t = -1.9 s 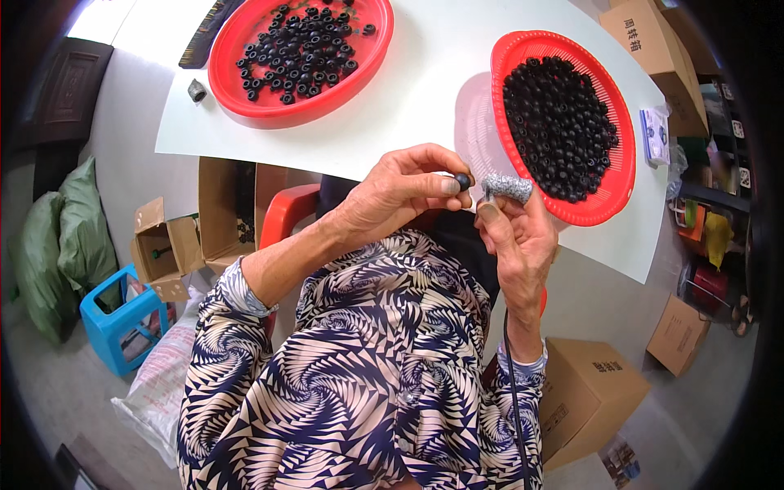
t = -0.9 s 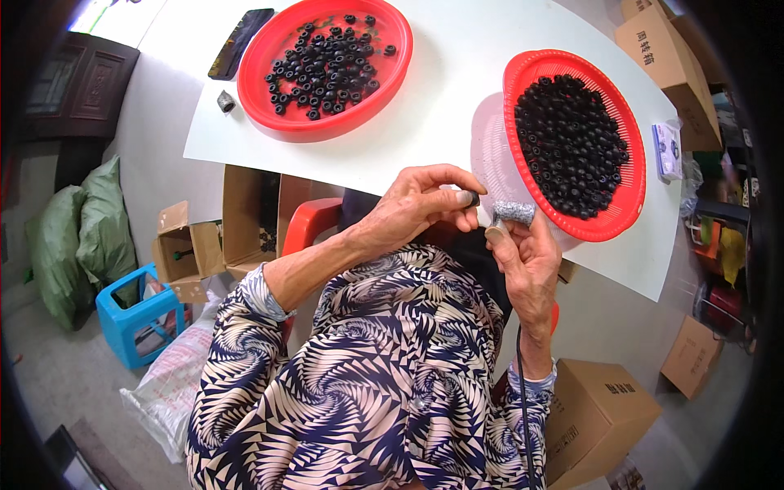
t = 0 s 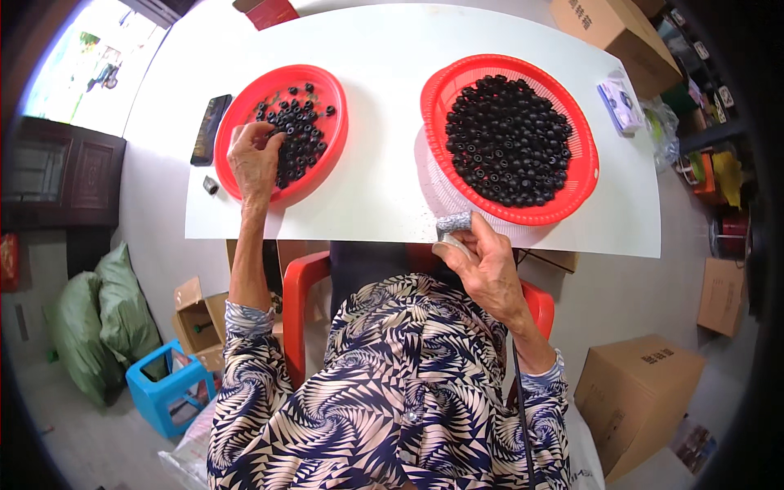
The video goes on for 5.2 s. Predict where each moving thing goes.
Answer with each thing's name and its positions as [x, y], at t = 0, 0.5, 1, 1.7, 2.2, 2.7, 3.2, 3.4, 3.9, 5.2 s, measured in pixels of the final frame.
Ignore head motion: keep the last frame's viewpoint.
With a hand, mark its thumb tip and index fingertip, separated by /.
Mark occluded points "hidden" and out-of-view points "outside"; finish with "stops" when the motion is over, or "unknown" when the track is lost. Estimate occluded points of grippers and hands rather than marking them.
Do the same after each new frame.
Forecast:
small metal trimming blade: [456, 245] [442, 253] [439, 255] [441, 247] [444, 245] [451, 238] [454, 243] stops
black plastic bead: hidden hidden hidden [425, 214] [419, 218] [421, 222] [427, 227] [428, 228] [430, 233] [432, 235]
left hand: [276, 134]/[271, 126] [473, 124]/[485, 122] [468, 131]/[475, 129] [422, 228]/[426, 209] [416, 225]/[424, 211] [414, 228]/[422, 216] [419, 235]/[427, 223] [422, 236]/[430, 222] [422, 240]/[429, 223] [424, 242]/[430, 230]
right hand: [440, 249]/[460, 243] [426, 262]/[442, 243] [421, 265]/[439, 246] [429, 257]/[441, 239] [431, 253]/[444, 239] [441, 244]/[452, 234] [442, 248]/[455, 228] [437, 252]/[452, 235] stops

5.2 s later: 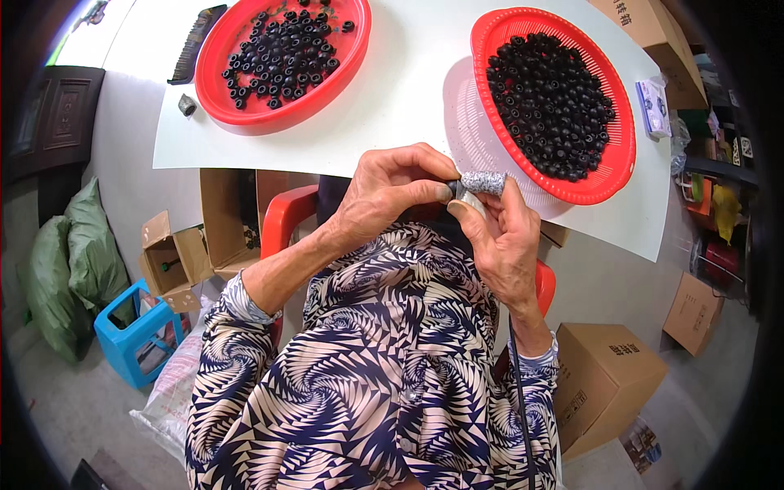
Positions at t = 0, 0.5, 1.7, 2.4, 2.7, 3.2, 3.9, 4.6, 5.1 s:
small metal trimming blade: [470, 201] [486, 196] [471, 207] [471, 205] [470, 204] [469, 204] [477, 199] stops
black plastic bead: [454, 189] [451, 177] [453, 188] [453, 185] [453, 184] [452, 185] [457, 182] [450, 181] [439, 167]
right hand: [452, 207]/[475, 194] [476, 204]/[492, 191] [450, 212]/[475, 196] [450, 213]/[476, 199] [451, 212]/[474, 198] [451, 212]/[473, 198] [473, 204]/[480, 182] [469, 209]/[476, 192] [465, 204]/[474, 190]

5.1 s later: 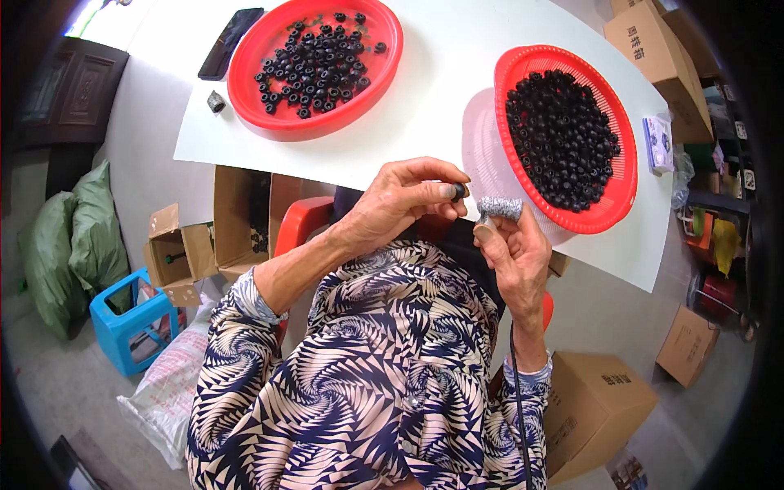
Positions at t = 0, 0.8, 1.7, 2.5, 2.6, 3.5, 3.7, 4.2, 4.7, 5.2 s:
small metal trimming blade: [485, 222] [486, 226] [476, 241] [463, 242] [464, 242] [482, 225] [477, 222] [483, 217] [483, 213] [481, 223]
black plastic bead: [458, 191] [449, 178] hidden hidden hidden hidden hidden hidden hidden hidden
left hand: [448, 190]/[463, 183] [440, 176]/[444, 172] [528, 135]/[539, 126] [524, 140]/[536, 138] [554, 141]/[563, 136] [450, 198]/[462, 187] [448, 198]/[459, 187] [446, 196]/[457, 188] [441, 197]/[450, 185] [446, 208]/[459, 195]
right hand: [479, 227]/[488, 215] [477, 231]/[492, 228] [459, 248]/[472, 228] [447, 250]/[462, 232] [449, 251]/[464, 231] [470, 230]/[482, 223] [468, 228]/[478, 219] [473, 221]/[482, 210] [472, 219]/[485, 208] [465, 229]/[481, 218]

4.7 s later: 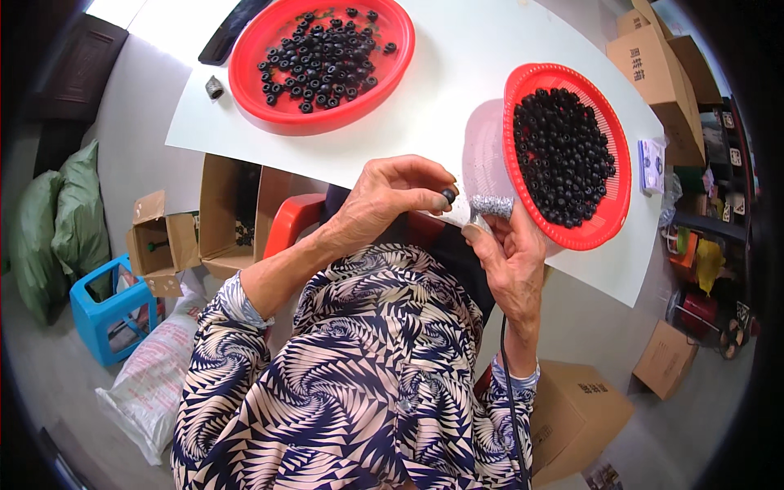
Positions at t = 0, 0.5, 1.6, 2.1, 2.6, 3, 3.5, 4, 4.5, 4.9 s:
small metal trimming blade: [479, 222] [476, 231] [479, 232] [475, 235] [472, 240] [471, 241] [472, 240] [472, 240] [471, 239] [469, 231]
black plastic bead: [448, 196] [454, 209] [455, 212] [455, 211] [456, 215] stops
left hand: [438, 204]/[447, 191] [443, 215]/[456, 203] [450, 215]/[459, 211] [447, 218]/[457, 205] [447, 225]/[457, 211] stops
right hand: [468, 227]/[481, 217] [460, 237]/[476, 226] [469, 238]/[481, 232] [464, 239]/[475, 230] [457, 247]/[475, 234] [454, 246]/[473, 231] [455, 245]/[474, 235] [455, 245]/[474, 231] [455, 244]/[473, 229] [455, 236]/[470, 226]

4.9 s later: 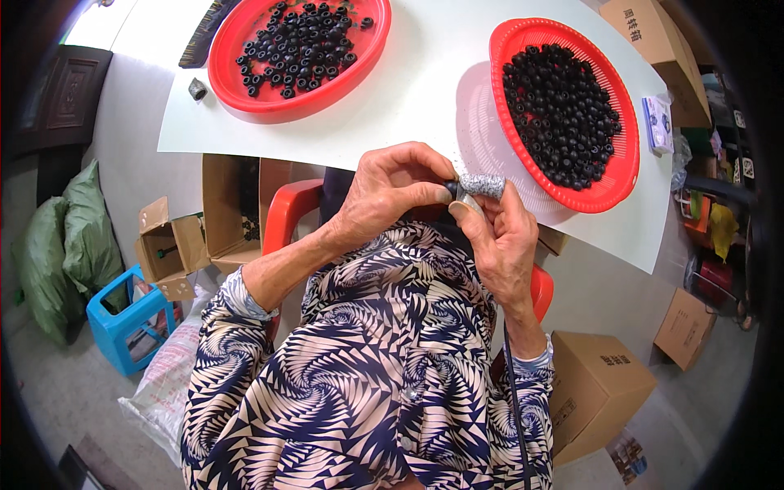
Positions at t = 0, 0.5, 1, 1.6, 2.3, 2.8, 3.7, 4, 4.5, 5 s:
small metal trimming blade: [468, 201] [488, 194] [477, 199] [479, 198] [473, 205] [471, 207] stops
left hand: [441, 198]/[447, 179] [444, 188]/[457, 174] [442, 183]/[454, 183] [441, 181]/[454, 172] [441, 198]/[449, 174] stops
right hand: [453, 208]/[469, 195] [484, 202]/[493, 189] [473, 207]/[484, 204] [474, 207]/[483, 196] [460, 211]/[474, 202] [457, 212]/[476, 206] [453, 218]/[478, 208] stops

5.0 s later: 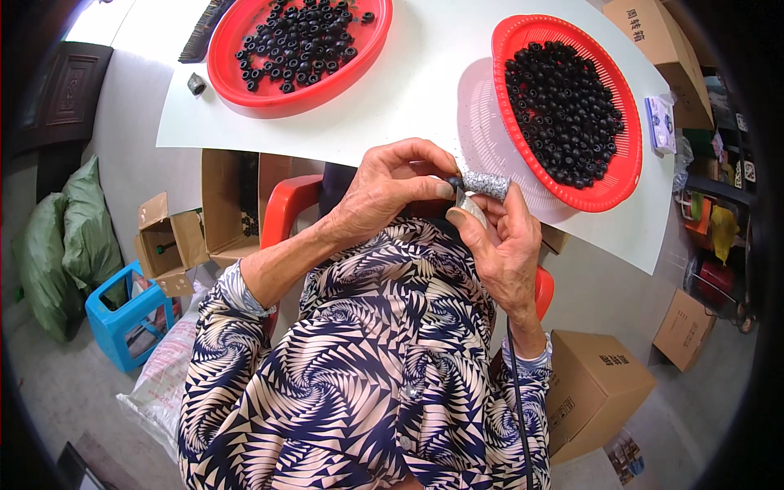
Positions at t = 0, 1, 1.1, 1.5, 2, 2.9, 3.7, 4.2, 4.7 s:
small metal trimming blade: [472, 208] [473, 204] [473, 205] [485, 194] [480, 202] [482, 204] [460, 223] [456, 230] [455, 217]
black plastic bead: [454, 184] [455, 188] [455, 189] [453, 178] [455, 176] hidden [236, 27] stops
left hand: [444, 192]/[450, 172] [444, 195]/[448, 180] [444, 196]/[449, 180] [444, 185]/[458, 171] [444, 179]/[455, 172] [338, 73]/[342, 68] [550, 86]/[560, 81] [548, 96]/[574, 95] [461, 155]/[469, 120]
right hand: [452, 214]/[477, 204] [456, 212]/[475, 196] [457, 211]/[476, 196] [481, 202]/[489, 187] [470, 207]/[482, 199] [472, 211]/[485, 207] [442, 230]/[460, 211] [436, 236]/[458, 220] [440, 225]/[450, 200]

